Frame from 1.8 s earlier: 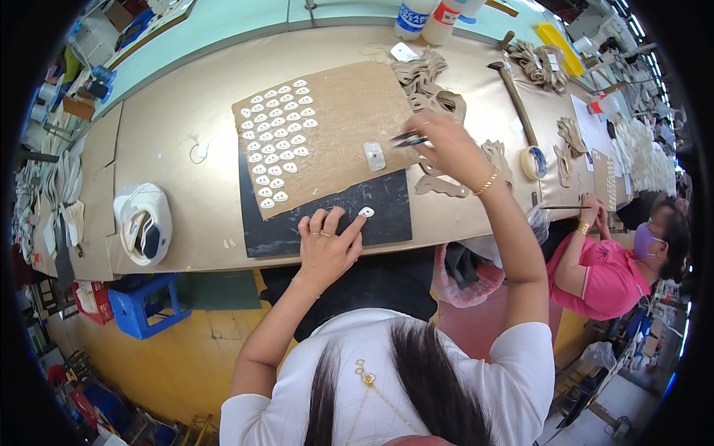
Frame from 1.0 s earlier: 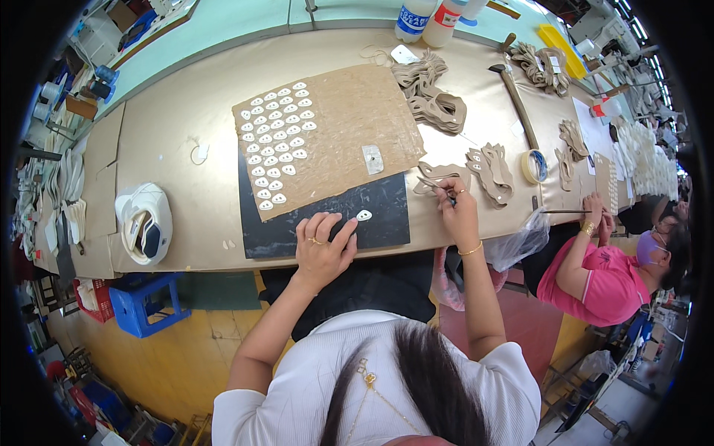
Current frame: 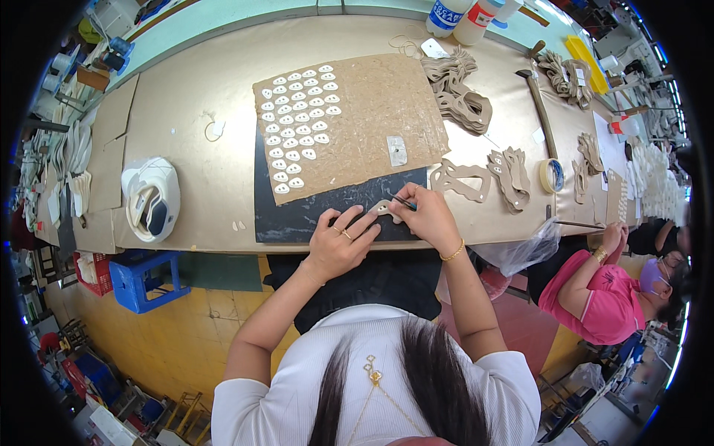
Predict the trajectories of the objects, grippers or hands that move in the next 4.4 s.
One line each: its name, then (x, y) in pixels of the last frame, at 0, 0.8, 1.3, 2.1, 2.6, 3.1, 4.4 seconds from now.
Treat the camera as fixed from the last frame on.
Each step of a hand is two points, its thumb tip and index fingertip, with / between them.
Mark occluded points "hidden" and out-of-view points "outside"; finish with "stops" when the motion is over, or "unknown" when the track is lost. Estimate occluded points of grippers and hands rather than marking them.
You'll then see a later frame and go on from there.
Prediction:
small teal-handled thread snips: (404, 202) (406, 200) (403, 197) (399, 186) (396, 183) (441, 207) (517, 240)
wavy tan leather cutout: (394, 212) (391, 208) (394, 211) (397, 210) (402, 210) (408, 212) (509, 235)
left hand: (367, 236)/(375, 226) (372, 241)/(382, 215) (370, 240)/(383, 215) (375, 248)/(383, 225) (377, 247)/(388, 219) (381, 242)/(384, 212) (356, 227)/(362, 204)
right hand: (390, 205)/(398, 207) (394, 207)/(401, 208) (390, 205)/(402, 203) (385, 202)/(401, 199) (389, 191)/(397, 179) (429, 207)/(432, 198) (520, 240)/(524, 232)

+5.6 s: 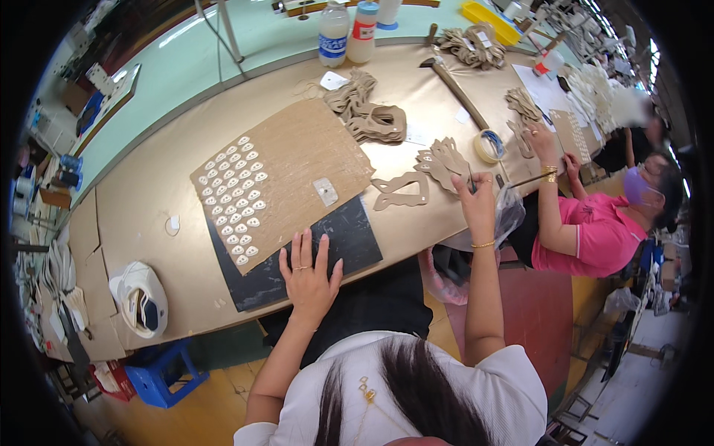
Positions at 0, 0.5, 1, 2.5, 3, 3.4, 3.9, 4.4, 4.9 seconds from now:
small teal-handled thread snips: (472, 184) (274, 166) hidden hidden (414, 198) (411, 202) (454, 199) (476, 190) (427, 190)
wavy tan leather cutout: (402, 187) (402, 187) (402, 187) (402, 187) (397, 191) (396, 192) (438, 202) (452, 198) (403, 206)
small white two-hole patch: (260, 176) (260, 176) hidden hidden (334, 248) stops
left hand: (337, 263)/(324, 237) (341, 257)/(325, 230) (348, 255)/(333, 230) (341, 269)/(340, 254) (337, 274)/(338, 259) stops
right hand: (453, 176)/(471, 179) (284, 162)/(273, 157) (258, 168)/(258, 169) (324, 244)/(323, 241) (419, 200)/(405, 189) (413, 200)/(408, 196) (435, 190)/(435, 182) (467, 184)/(465, 177) (403, 195)/(399, 193)

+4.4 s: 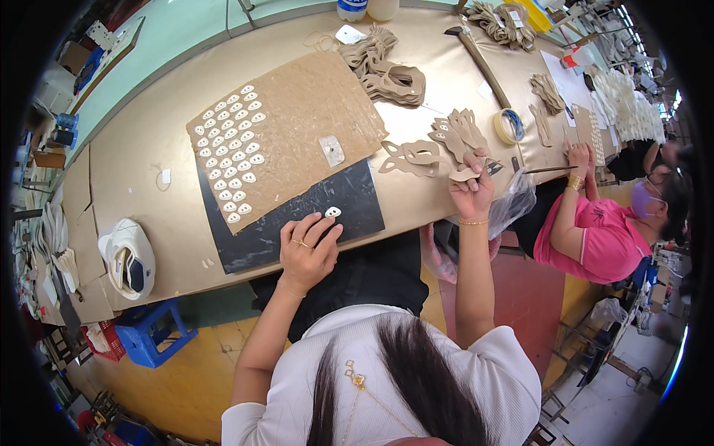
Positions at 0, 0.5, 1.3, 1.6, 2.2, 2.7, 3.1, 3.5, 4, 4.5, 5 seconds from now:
small teal-handled thread snips: (491, 168) (439, 161) (382, 183) (364, 197) (366, 198) (364, 199) (362, 200) (362, 199) (361, 197) (359, 193) (350, 190)
wavy tan leather cutout: (465, 173) (412, 174) (354, 195) (347, 216) (351, 217) stops
left hand: (331, 239)/(337, 228) (331, 239)/(339, 226) (326, 251)/(330, 235) (326, 251)/(329, 236) (334, 251)/(339, 233) (343, 244)/(340, 219) (343, 245)/(341, 218) (341, 246)/(340, 218) (336, 246)/(339, 219) (338, 242)/(340, 218) (336, 254)/(337, 230)
right hand: (482, 161)/(481, 153) (413, 163)/(409, 160) (357, 189)/(359, 188) (347, 209)/(356, 208) (351, 210)/(363, 208) (351, 208)/(364, 206) (351, 206)/(364, 204) (348, 209)/(360, 201) (346, 204)/(362, 201) (344, 205)/(359, 194) (340, 205)/(350, 187)

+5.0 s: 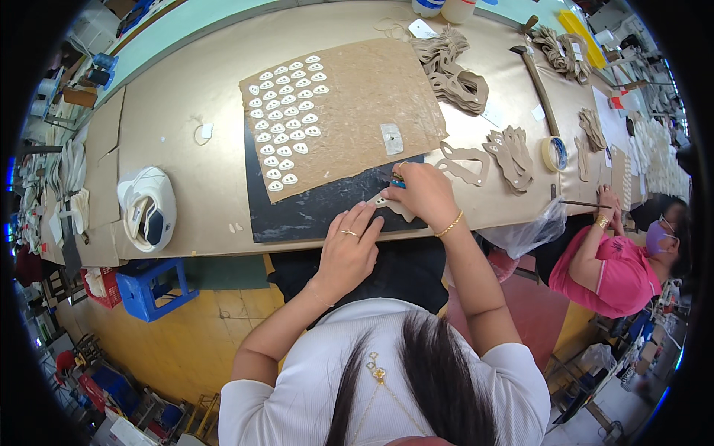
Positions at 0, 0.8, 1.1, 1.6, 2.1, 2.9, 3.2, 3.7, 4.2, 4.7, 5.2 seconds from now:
small teal-handled thread snips: (397, 182) (410, 163) (451, 194) (430, 213) (509, 233) (544, 174) (548, 187) (384, 123) (361, 123) (339, 123) (369, 120)
wavy tan leather cutout: (399, 209) (407, 209) (408, 209) (403, 211) (489, 221) (521, 163) (512, 161) hidden hidden hidden hidden
small white two-hole patch: (312, 132) (312, 132) (312, 132) (312, 132) (312, 132) (312, 132) (312, 132) (312, 132) (315, 131) (330, 140) (357, 171)
left hand: (371, 243)/(378, 219) (384, 238)/(385, 207) (378, 239)/(384, 207) (365, 232)/(376, 205) (365, 225)/(378, 203) (369, 226)/(384, 207) (368, 229)/(382, 207) (365, 215)/(366, 189) (375, 207)/(367, 179) (378, 206)/(366, 174) (376, 225)/(380, 212)
right hand: (385, 195)/(397, 179) (395, 173)/(403, 165) (433, 197)/(437, 187) (429, 222)/(432, 214) (495, 231)/(487, 212) (530, 166)/(536, 175) (537, 175)/(542, 182) (394, 128)/(388, 114) (327, 122)/(322, 120) (347, 123)/(338, 118) (388, 200)/(388, 197)

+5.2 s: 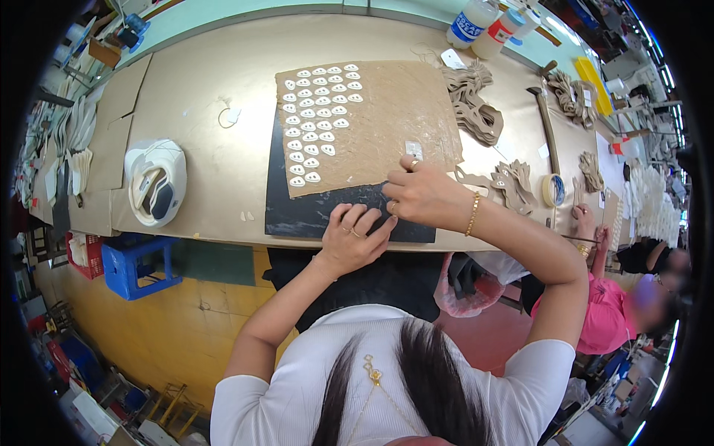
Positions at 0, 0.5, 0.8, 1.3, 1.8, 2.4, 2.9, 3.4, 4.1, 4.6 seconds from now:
small teal-handled thread snips: (397, 134) (438, 138) (476, 189) (477, 195) (417, 209) (416, 207) (416, 208) (415, 205) (414, 197) (414, 196)
wavy tan leather cutout: (473, 180) (473, 180) (463, 188) (460, 185) (407, 221) (406, 221) (406, 222) (407, 221) stops
small white two-hole patch: (375, 180) (394, 213) stops
left hand: (384, 234)/(390, 222) (381, 230)/(389, 217) (376, 231)/(390, 218) (369, 230)/(383, 217) (368, 238)/(379, 234) (376, 241)/(390, 225) (379, 245)/(392, 221) stops
right hand: (401, 212)/(401, 210) (440, 149)/(437, 130) (470, 187)/(475, 182) (457, 193)/(458, 187) (399, 214)/(406, 214) (400, 214)/(408, 214) (404, 215)/(410, 216) (406, 212)/(411, 214) (401, 210)/(413, 205) (395, 206)/(408, 202)

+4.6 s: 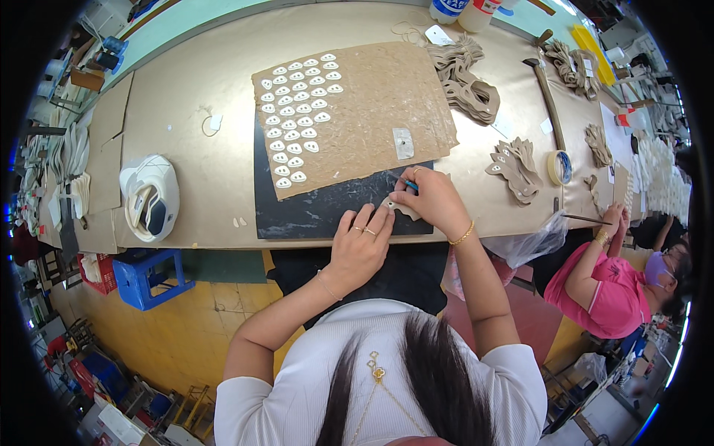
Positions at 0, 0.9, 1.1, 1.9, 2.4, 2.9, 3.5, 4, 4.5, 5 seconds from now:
small teal-handled thread snips: (409, 185) (444, 167) (442, 176) (434, 205) (434, 211) (459, 222) (554, 215) (543, 176) (540, 199) (548, 200)
wavy tan leather cutout: (408, 211) (413, 212) (415, 210) (409, 218) (410, 222) (427, 206) (529, 204) (522, 175) (511, 174) (511, 174)
left hand: (381, 237)/(389, 212) (373, 246)/(382, 223) (380, 240)/(390, 215) (368, 232)/(380, 208) (378, 229)/(387, 210) (367, 220)/(382, 198) (377, 221)/(392, 201) (374, 221)/(387, 200) stops
right hand: (390, 197)/(404, 191) (414, 168)/(419, 168) (434, 181)/(435, 175) (425, 211)/(434, 205) (424, 217)/(430, 212) (445, 221)/(439, 210) (543, 217)/(549, 205) (528, 176)/(529, 173) (529, 188)/(522, 196) (537, 183)/(541, 194)

